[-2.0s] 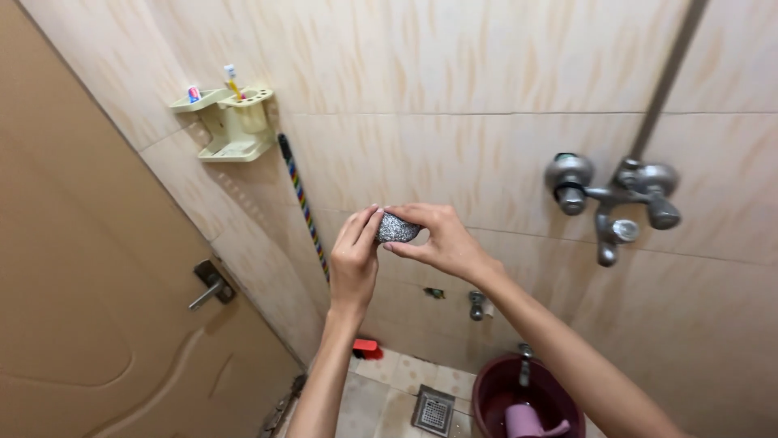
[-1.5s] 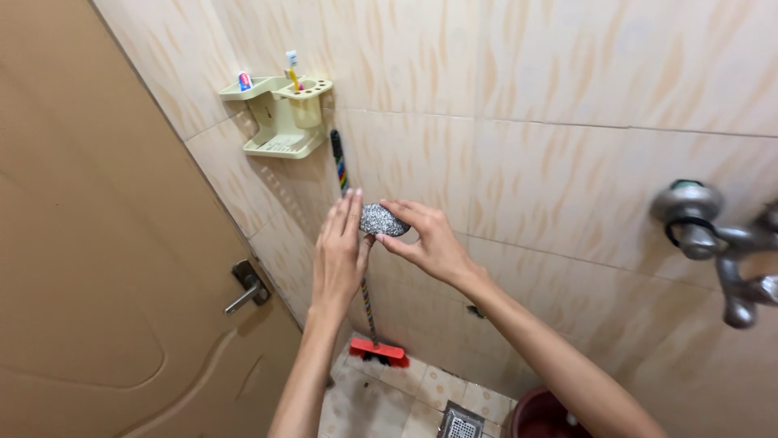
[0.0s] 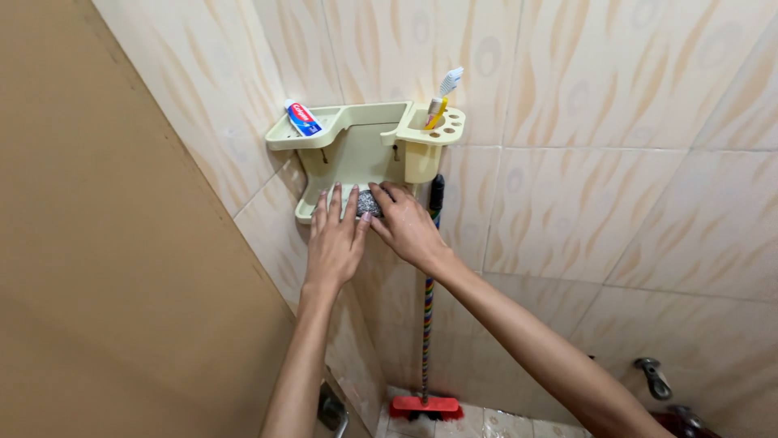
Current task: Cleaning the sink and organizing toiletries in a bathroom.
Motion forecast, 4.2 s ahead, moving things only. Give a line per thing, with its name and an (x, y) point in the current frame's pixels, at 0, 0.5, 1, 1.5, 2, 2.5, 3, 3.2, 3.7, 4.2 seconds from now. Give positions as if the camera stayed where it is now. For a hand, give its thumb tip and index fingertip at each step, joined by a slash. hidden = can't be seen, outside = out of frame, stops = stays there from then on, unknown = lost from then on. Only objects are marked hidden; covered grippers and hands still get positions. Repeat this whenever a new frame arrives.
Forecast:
large silver steel scrubber: (367, 203) outside stops
left hand: (367, 216)/(353, 186) (377, 229)/(367, 193) (618, 377)/(651, 326) unknown
right hand: (371, 216)/(374, 183) (383, 229)/(394, 192) (671, 420)/(699, 386) unknown

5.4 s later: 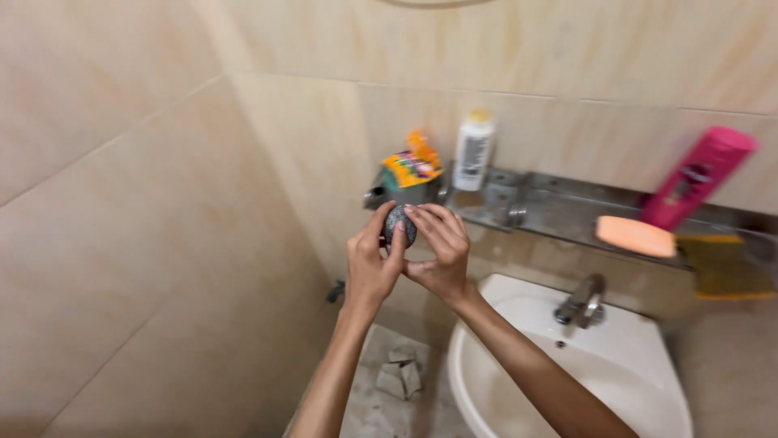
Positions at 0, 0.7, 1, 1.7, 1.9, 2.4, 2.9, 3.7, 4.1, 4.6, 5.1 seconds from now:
small grey steel scrubber: (400, 226) outside outside outside hidden hidden hidden hidden hidden hidden hidden
left hand: (401, 223)/(391, 202) outside outside outside unknown
right hand: (397, 242)/(409, 207) outside outside unknown

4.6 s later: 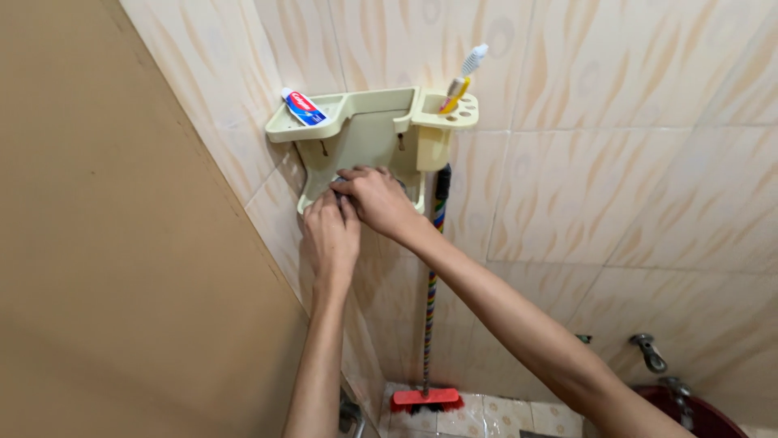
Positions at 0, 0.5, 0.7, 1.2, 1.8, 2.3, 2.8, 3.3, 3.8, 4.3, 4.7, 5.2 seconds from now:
small grey steel scrubber: (340, 186) (401, 241) stops
left hand: (345, 200)/(336, 193) (539, 267)/(536, 223) (732, 355)/(747, 305) outside unknown
right hand: (347, 199)/(335, 186) (532, 271)/(529, 238) (716, 354)/(732, 317) outside unknown

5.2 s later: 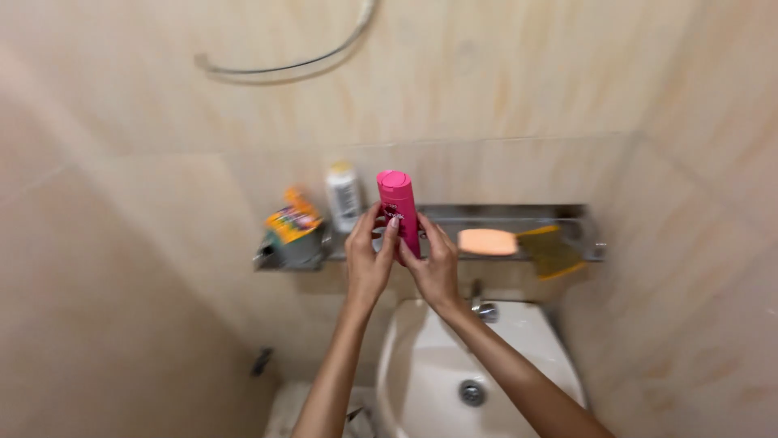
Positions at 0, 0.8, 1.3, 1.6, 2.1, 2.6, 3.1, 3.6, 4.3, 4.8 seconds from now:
pink shampoo bottle: (400, 217) outside hidden hidden hidden hidden hidden hidden hidden hidden
left hand: (394, 220)/(383, 202) outside unknown
right hand: (401, 240)/(417, 212) outside unknown

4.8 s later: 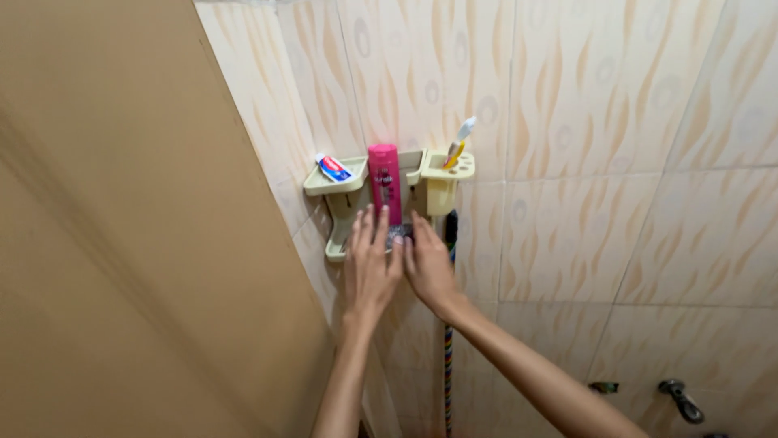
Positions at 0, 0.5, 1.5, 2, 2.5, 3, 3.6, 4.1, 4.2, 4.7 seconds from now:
left hand: (396, 237)/(381, 207) (658, 385)/(662, 341) outside outside unknown
right hand: (408, 239)/(414, 212) (696, 412)/(710, 388) unknown

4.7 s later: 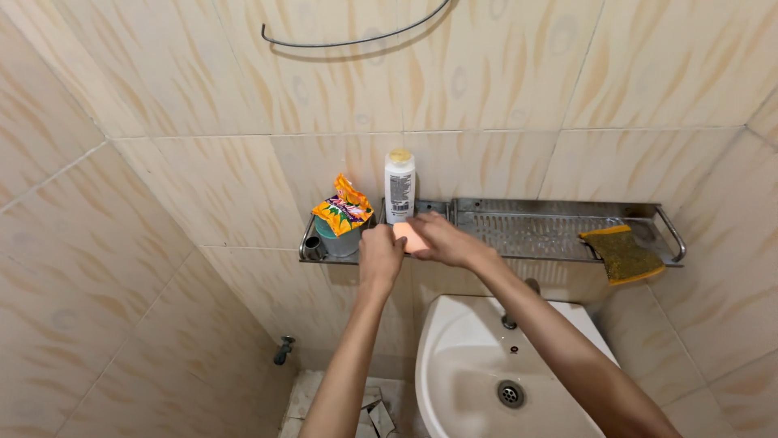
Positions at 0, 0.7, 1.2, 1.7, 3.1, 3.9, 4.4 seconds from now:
peach soap bar: (410, 237) (416, 237) (452, 240) stops
orange detergent packet: (343, 208) (343, 208) (360, 188) (366, 188) (552, 269) (551, 213) (504, 209)
left hand: (404, 239)/(392, 241) (357, 219)/(350, 211) (344, 205)/(332, 185) (356, 209)/(346, 190) (550, 251)/(548, 257) (555, 194)/(552, 199) (505, 194)/(491, 199)
right hand: (414, 255)/(404, 219) (400, 238)/(401, 215) (368, 202)/(376, 205) (376, 184)/(380, 183) (600, 279)/(593, 275) (577, 239)/(572, 233) (516, 222)/(518, 213)

